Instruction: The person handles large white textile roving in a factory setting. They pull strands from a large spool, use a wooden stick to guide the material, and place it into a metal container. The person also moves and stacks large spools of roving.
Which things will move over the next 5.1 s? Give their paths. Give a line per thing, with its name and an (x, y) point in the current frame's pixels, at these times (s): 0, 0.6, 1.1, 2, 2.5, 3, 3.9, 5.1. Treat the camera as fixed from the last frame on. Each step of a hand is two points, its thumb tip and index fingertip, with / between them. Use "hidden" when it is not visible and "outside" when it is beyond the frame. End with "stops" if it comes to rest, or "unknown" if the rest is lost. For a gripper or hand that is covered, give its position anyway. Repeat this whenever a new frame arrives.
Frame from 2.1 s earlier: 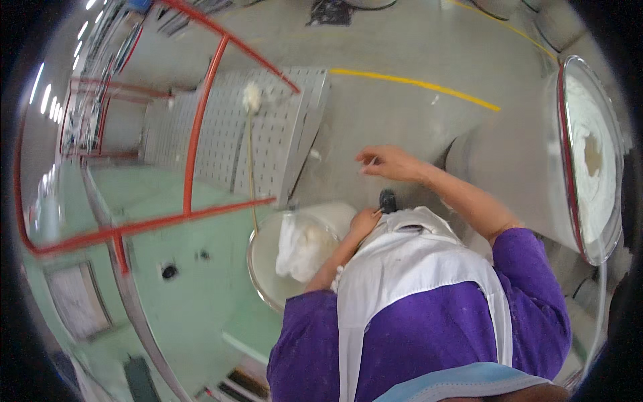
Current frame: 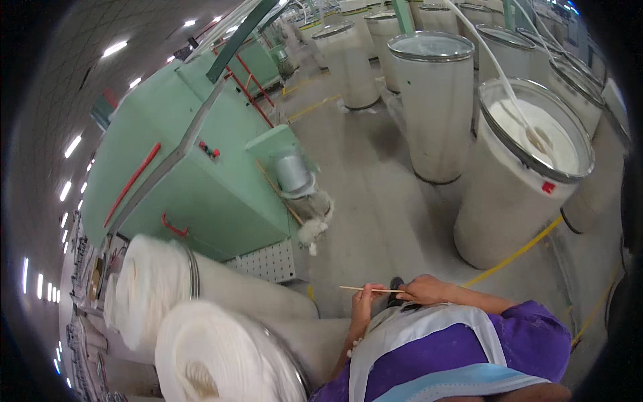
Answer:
empty can with green mark: (434, 106) (434, 106) (445, 102) (473, 107) (498, 94) (515, 89) (528, 95) (528, 88)
empty can with metal plate: (504, 52) (504, 52) (504, 52) (504, 52) (504, 52) (504, 52) (504, 52) (519, 28)
left hand: (365, 281)/(380, 283) (366, 132)/(372, 137) (380, 79)/(383, 80) (410, 48)/(408, 50) (450, 37)/(448, 39) (478, 29)/(475, 31) (493, 29)/(493, 31) (489, 33)/(488, 35)
right hand: (399, 294)/(403, 291) (413, 137)/(415, 138) (424, 69)/(426, 65) (427, 72)/(426, 67) (456, 53)/(458, 49) (481, 42)/(483, 38) (491, 37)/(492, 33) (496, 46)/(497, 42)

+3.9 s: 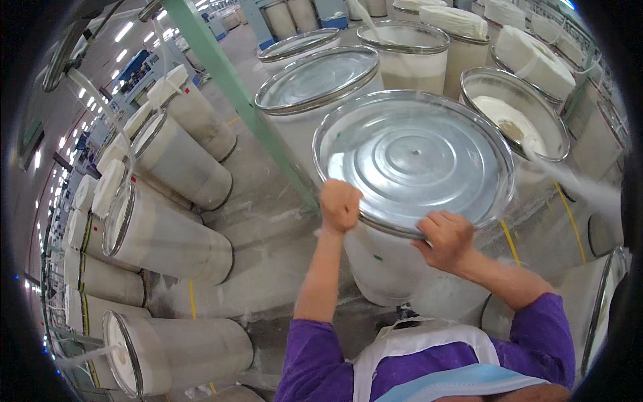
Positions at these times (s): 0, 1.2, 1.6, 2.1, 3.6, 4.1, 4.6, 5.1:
empty can with green mark: (410, 186) (385, 172) (352, 131) (346, 112) (278, 74) (271, 63) (272, 55) (273, 51)
empty can with metal plate: (298, 48) (298, 48) (298, 48) (298, 48) (298, 48) (327, 40) (325, 35) (322, 41)
empty can with metal plate: (313, 98) (323, 80) (308, 62) (296, 49) (260, 29) (252, 26) (250, 24) (246, 27)
left hand: (355, 194)/(356, 198) (351, 219)/(348, 224) (363, 128)/(361, 129) (323, 89)/(320, 95) (259, 47)/(258, 51) (252, 38)/(253, 41) (252, 33)/(252, 36) (251, 33)/(251, 35)
right hand: (421, 245)/(425, 235) (413, 231)/(411, 222) (400, 122)/(395, 109) (374, 99)/(373, 92) (294, 37)/(291, 30) (298, 28)/(299, 28) stops

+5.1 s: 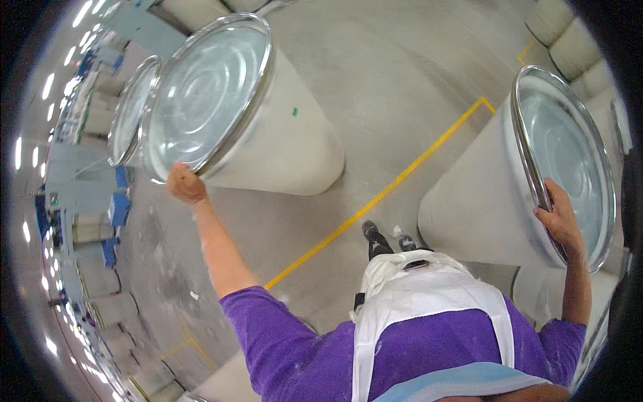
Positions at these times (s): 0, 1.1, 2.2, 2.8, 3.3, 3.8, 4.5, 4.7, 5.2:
empty can with green mark: (241, 111) (230, 102) (221, 56) (219, 19) (249, 18) hidden hidden hidden hidden
empty can with metal plate: (522, 181) (464, 168) (357, 13) (329, 4) (350, 2) (389, 50) hidden hidden hidden
empty can with metal plate: (133, 111) (134, 114) (151, 110) (151, 110) hidden hidden hidden hidden hidden
left hand: (178, 164)/(186, 168) (173, 151)/(183, 152) (184, 109)/(190, 111) (199, 42)/(204, 44) (216, 18)/(214, 17) (389, 105)/(394, 104) (439, 211)/(441, 211) (459, 227)/(461, 235) (463, 269)/(463, 273)
right hand: (540, 211)/(542, 196) (418, 220)/(427, 184) (341, 24)/(343, 15) outside outside (379, 275)/(387, 275) outside outside outside

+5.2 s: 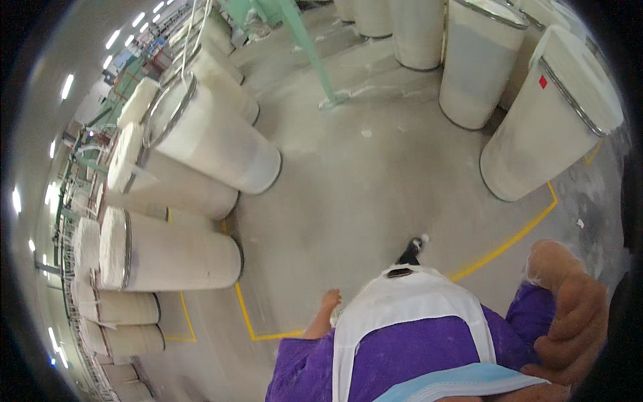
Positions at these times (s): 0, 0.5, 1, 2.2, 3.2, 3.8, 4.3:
full roving can with red tag: (545, 119) (545, 119) (545, 119) (561, 119) (554, 126) (540, 117) (526, 108)
left hand: (341, 301)/(341, 292) (398, 134)/(401, 132) outside outside (507, 53)/(508, 49) (488, 62)/(495, 56) (477, 70)/(471, 61)
right hand: (537, 375)/(534, 373) (446, 106)/(443, 94) (513, 70)/(509, 79) (548, 67)/(552, 76) (550, 128)/(549, 135) (532, 132)/(532, 132) (548, 132)/(550, 133)

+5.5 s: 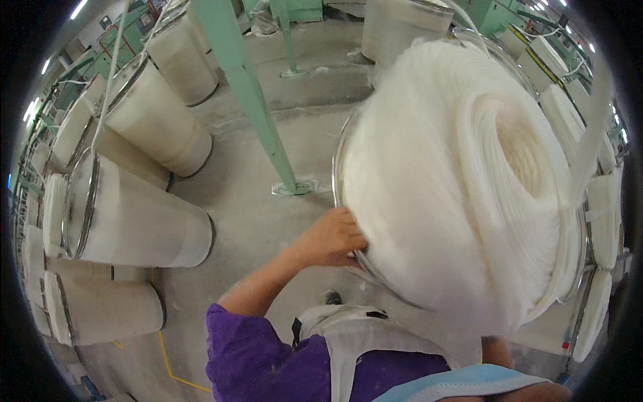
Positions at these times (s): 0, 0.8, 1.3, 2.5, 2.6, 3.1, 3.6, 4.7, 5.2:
full roving can with red tag: (457, 196) (371, 27) (357, 5) outside outside outside outside outside outside
left hand: (355, 264)/(355, 247) (331, 47)/(329, 40) (331, 10)/(328, 4) outside outside outside outside outside outside
right hand: (499, 279)/(505, 270) (419, 68)/(421, 62) (401, 23)/(402, 20) outside outside outside outside outside/(365, 2) outside/(366, 2)

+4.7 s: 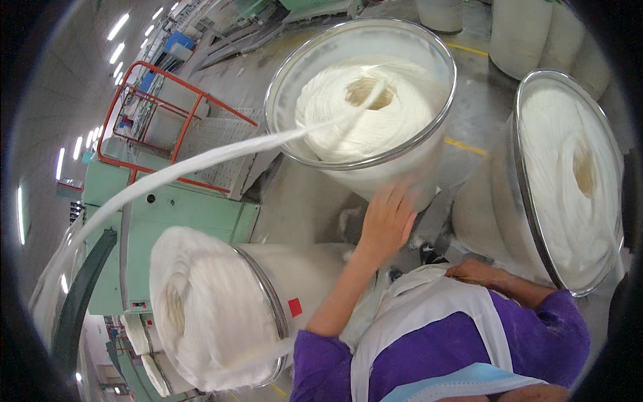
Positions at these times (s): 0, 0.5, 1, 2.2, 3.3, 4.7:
partly filled roving can: (364, 116) (369, 129) (362, 162) (317, 172) stops
small coil of white roving: (364, 111) (365, 133) (352, 160) (337, 180) (321, 174) (337, 192)
left hand: (412, 215)/(414, 193) (424, 190)/(419, 172) (295, 248)/(282, 240) (296, 278)/(296, 271) (374, 232)/(375, 239) (352, 262)/(348, 245)
right hand: (448, 284)/(449, 280) (454, 281)/(450, 276) (449, 210)/(442, 187) (418, 187)/(416, 177) (381, 189)/(382, 183) (395, 259)/(407, 246)

